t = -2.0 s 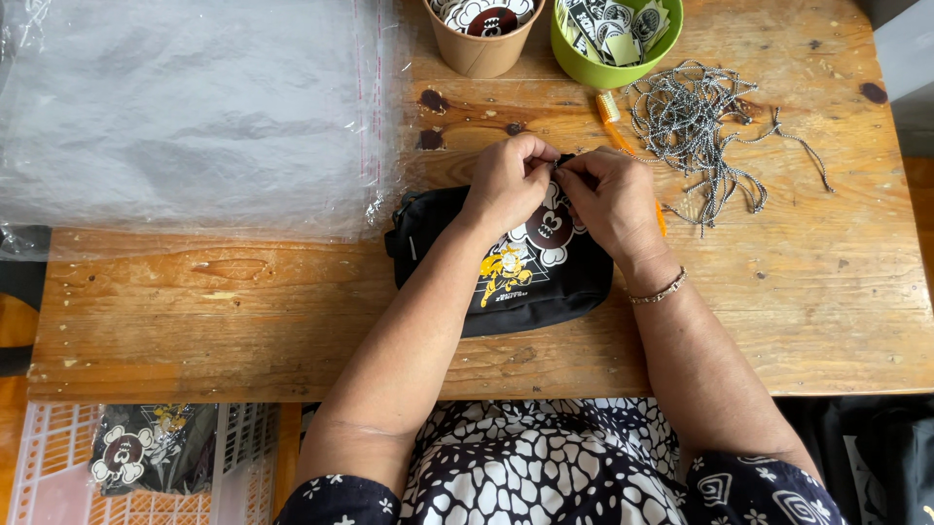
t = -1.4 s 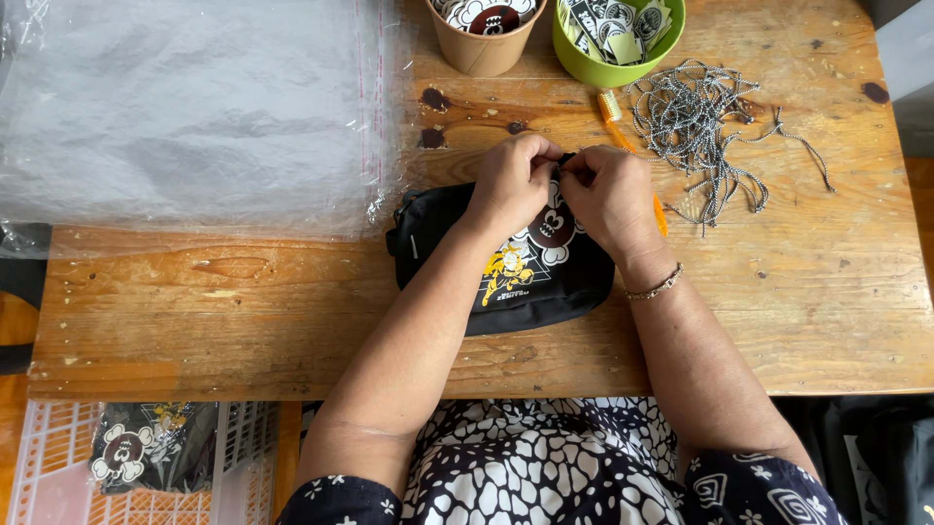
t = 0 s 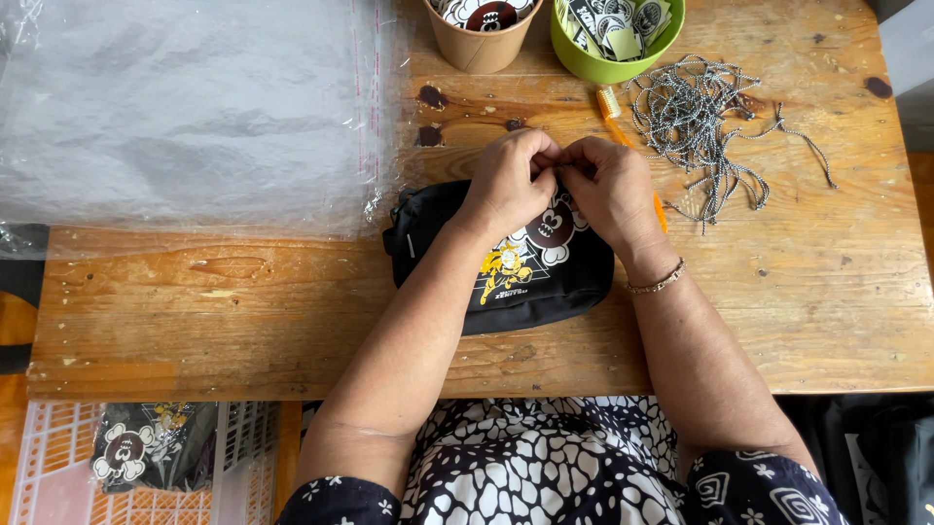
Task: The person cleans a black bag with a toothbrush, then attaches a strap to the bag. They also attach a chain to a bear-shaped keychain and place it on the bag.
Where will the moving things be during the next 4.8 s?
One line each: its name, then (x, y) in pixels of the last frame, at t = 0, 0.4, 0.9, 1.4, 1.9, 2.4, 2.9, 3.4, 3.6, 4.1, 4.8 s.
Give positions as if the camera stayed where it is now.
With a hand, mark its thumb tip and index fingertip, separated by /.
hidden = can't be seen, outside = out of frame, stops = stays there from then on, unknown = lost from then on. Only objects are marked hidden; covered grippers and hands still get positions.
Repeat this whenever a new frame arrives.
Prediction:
right hand: (566, 164)/(559, 154) (568, 166)/(563, 156) (570, 172)/(566, 172) stops

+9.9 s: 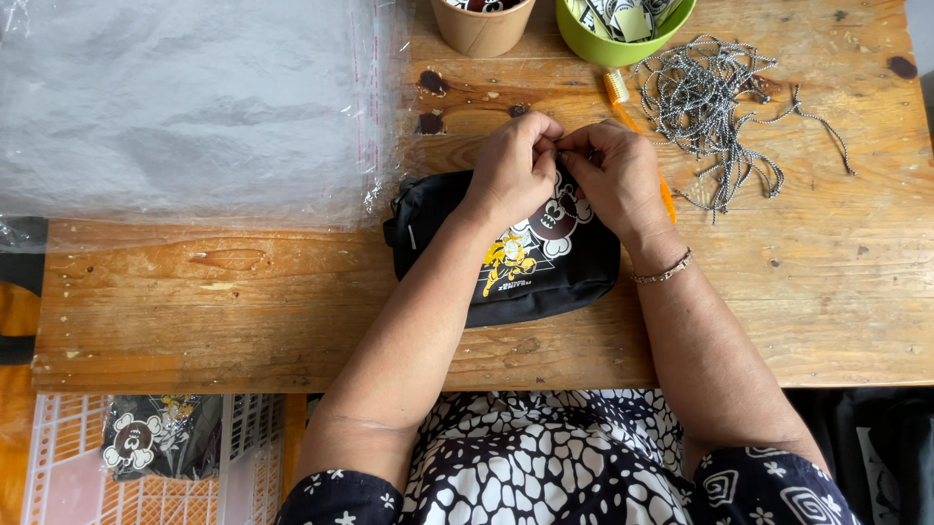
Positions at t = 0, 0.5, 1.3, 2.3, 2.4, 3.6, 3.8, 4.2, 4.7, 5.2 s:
left hand: (552, 152)/(562, 134) (551, 146)/(559, 144) (556, 148)/(553, 150) (560, 159)/(555, 159) (559, 159)/(555, 158) (557, 149)/(555, 149) stops

